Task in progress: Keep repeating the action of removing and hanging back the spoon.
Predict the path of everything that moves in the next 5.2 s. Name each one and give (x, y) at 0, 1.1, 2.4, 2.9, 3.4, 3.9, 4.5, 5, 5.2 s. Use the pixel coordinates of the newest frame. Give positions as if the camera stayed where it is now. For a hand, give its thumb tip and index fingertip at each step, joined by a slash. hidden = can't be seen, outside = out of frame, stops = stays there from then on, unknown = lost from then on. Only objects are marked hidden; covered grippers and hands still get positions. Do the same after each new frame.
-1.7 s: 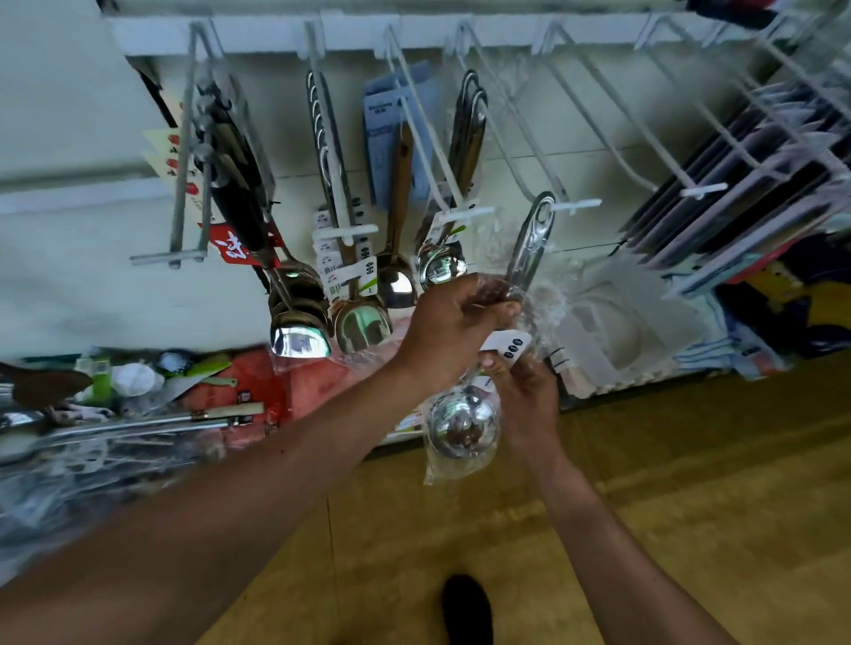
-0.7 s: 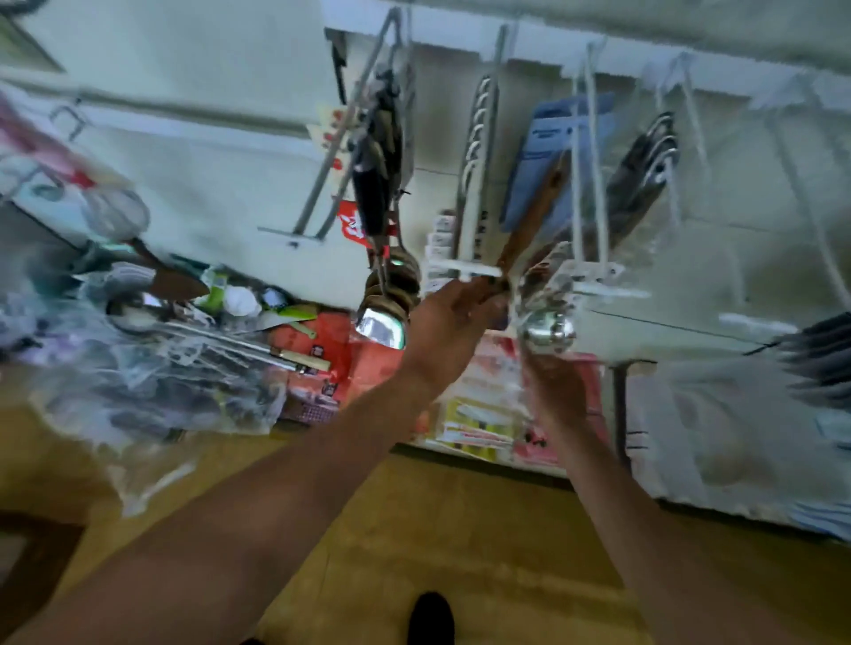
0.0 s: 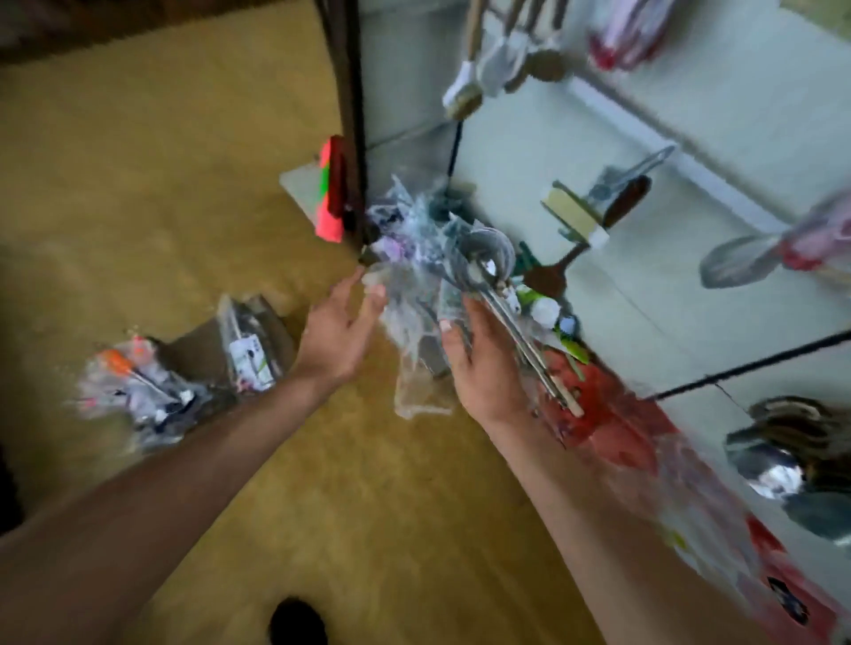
steel ladle in plastic wrap with white label: (247, 356) (247, 356) (204, 232) (191, 79) (393, 204) outside outside outside outside
left hand: (380, 287)/(364, 269) (139, 253)/(134, 258) (208, 203)/(212, 215) (211, 25)/(229, 65) (432, 180)/(430, 179) outside outside outside outside
right hand: (446, 323)/(464, 297) (189, 255)/(221, 242) (204, 253)/(213, 257) (209, 129)/(218, 129) (393, 247)/(404, 243) outside outside outside outside

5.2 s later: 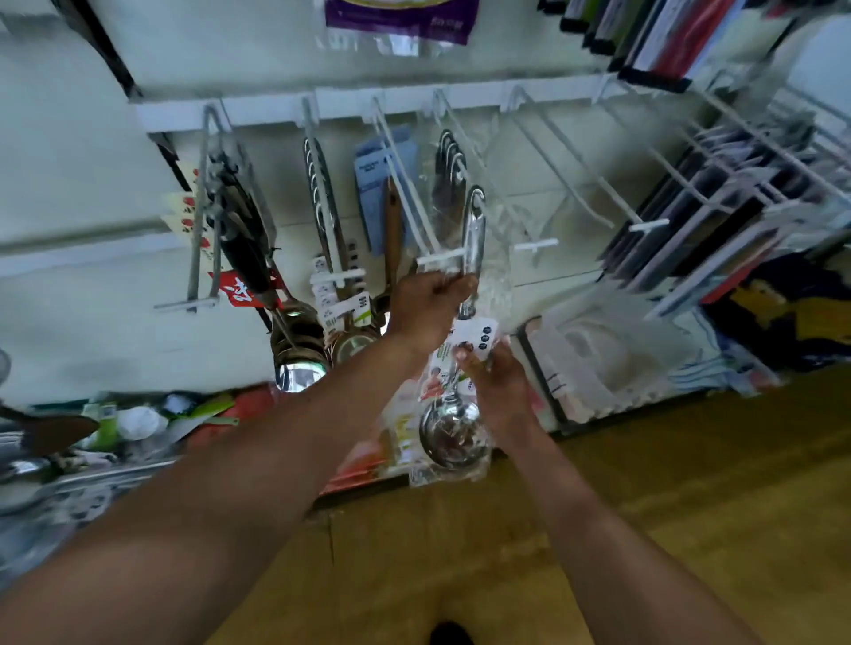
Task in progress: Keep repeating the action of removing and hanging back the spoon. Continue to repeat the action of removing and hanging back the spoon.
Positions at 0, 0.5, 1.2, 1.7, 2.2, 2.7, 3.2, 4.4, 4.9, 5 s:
steel ladle in plastic wrap with white label: (465, 335) (457, 279) (444, 286) stops
left hand: (470, 281)/(465, 296) (448, 268)/(425, 260) outside unknown
right hand: (458, 358)/(461, 351) (444, 308)/(459, 306) outside unknown

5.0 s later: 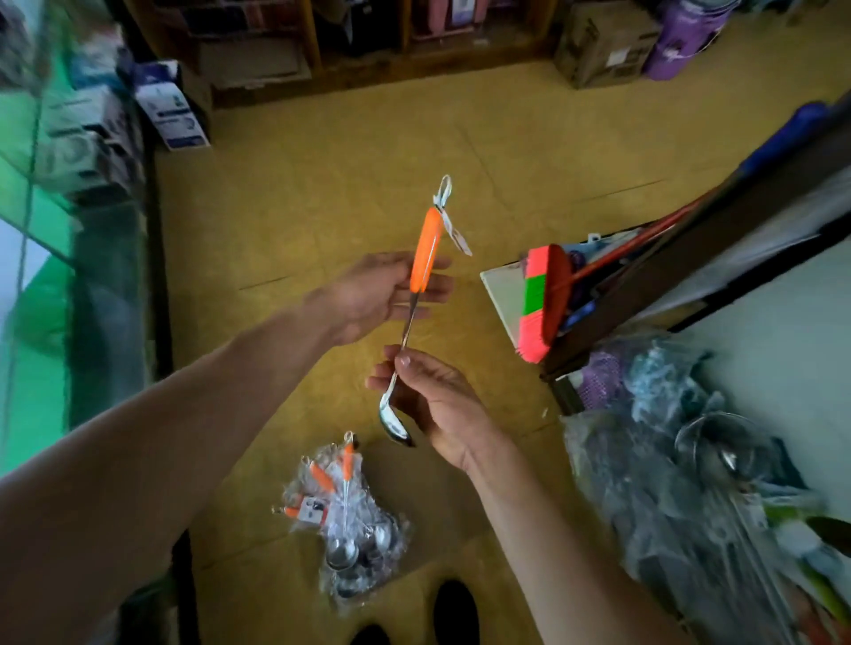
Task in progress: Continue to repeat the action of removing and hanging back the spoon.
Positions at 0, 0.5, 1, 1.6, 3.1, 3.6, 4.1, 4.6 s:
orange-handled ladle, unwrapped: (412, 309) (625, 360) outside hidden hidden hidden hidden hidden
left hand: (416, 264)/(446, 269) (660, 304)/(659, 298) outside unknown
right hand: (399, 362)/(383, 355) (582, 390)/(579, 390) outside outside unknown

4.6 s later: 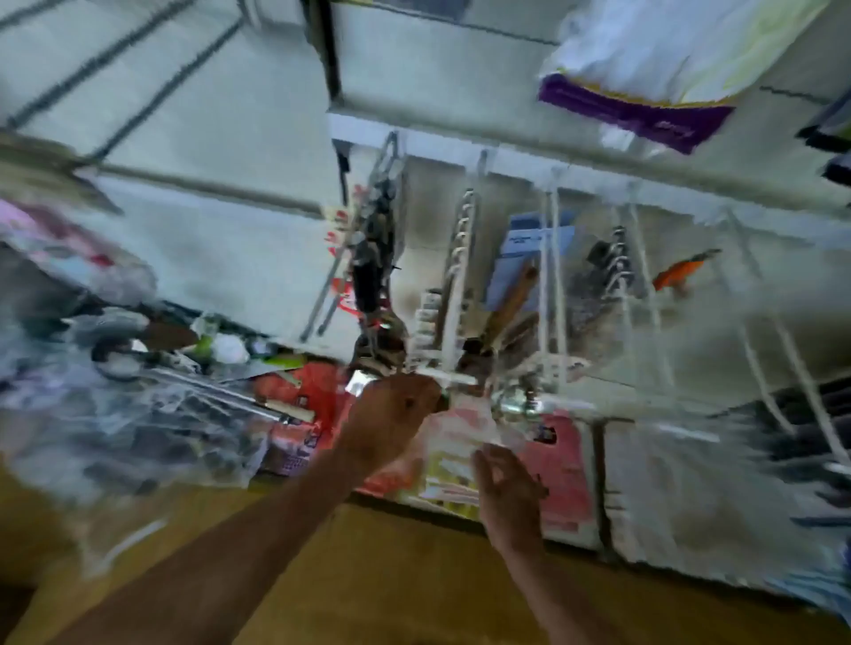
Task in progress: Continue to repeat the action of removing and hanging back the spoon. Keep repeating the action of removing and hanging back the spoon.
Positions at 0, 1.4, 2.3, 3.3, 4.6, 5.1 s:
right hand: (476, 440)/(474, 445) outside outside outside outside outside

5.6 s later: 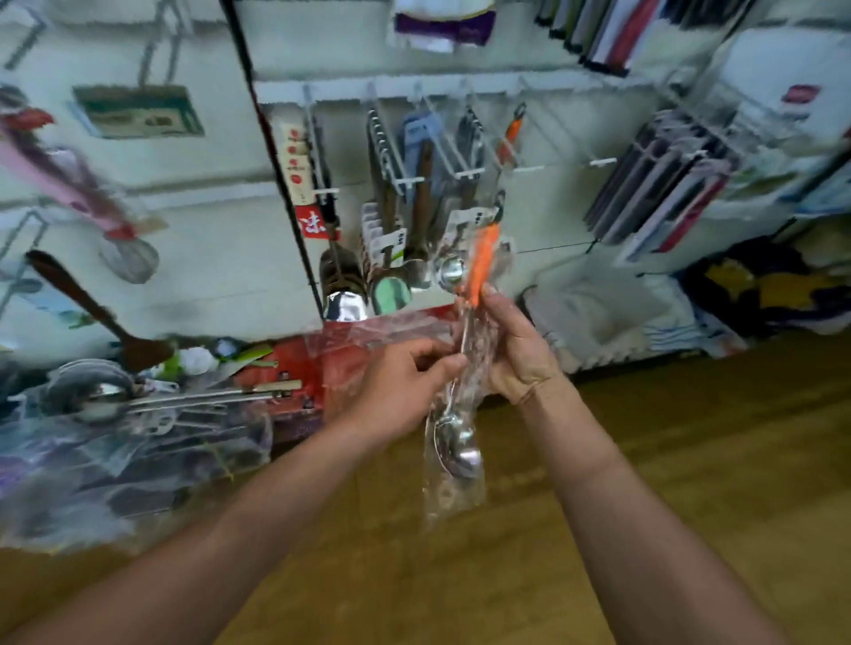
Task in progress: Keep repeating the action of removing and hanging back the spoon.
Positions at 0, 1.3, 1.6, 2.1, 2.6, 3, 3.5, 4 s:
orange-handled ladle in plastic wrap: (468, 335) (583, 226) (568, 201) (552, 173) (523, 167) (488, 180) hidden hidden
left hand: (461, 357)/(464, 358) (557, 270)/(561, 268) (543, 244)/(550, 241) (532, 216)/(523, 213) (443, 259)/(434, 262) (281, 316)/(237, 316) outside unknown
right hand: (469, 290)/(453, 292) (560, 223)/(555, 221) (543, 197)/(538, 199) (528, 173)/(532, 173) (510, 212)/(507, 220) (318, 300)/(324, 286) outside outside

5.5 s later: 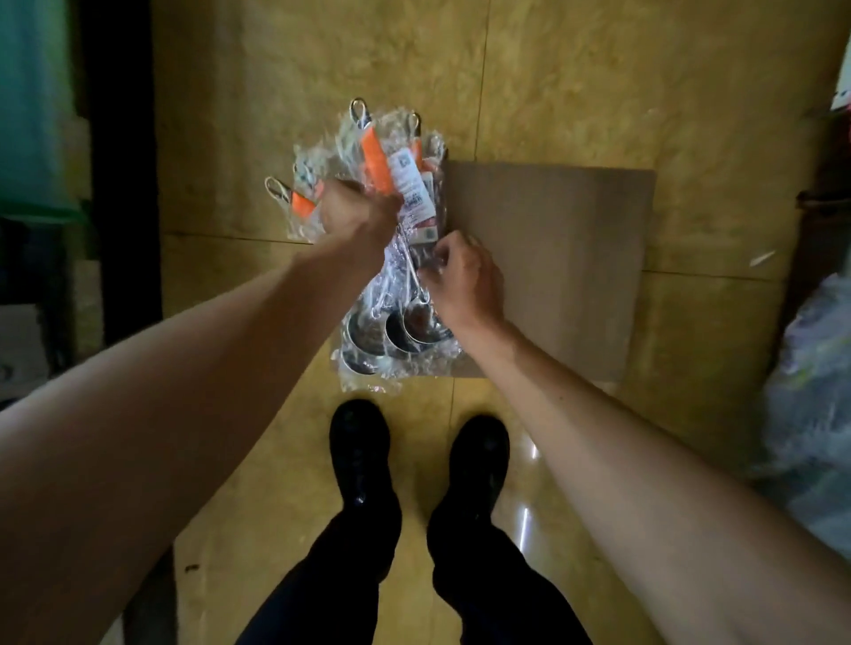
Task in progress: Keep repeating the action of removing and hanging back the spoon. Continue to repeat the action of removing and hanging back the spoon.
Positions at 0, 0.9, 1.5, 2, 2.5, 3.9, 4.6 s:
orange-handled ladle in plastic wrap with white tag: (396, 229) (512, 97) hidden hidden hidden hidden hidden
left hand: (399, 195)/(370, 192) outside/(509, 14) unknown
right hand: (425, 270)/(437, 256) (495, 203)/(488, 199) unknown

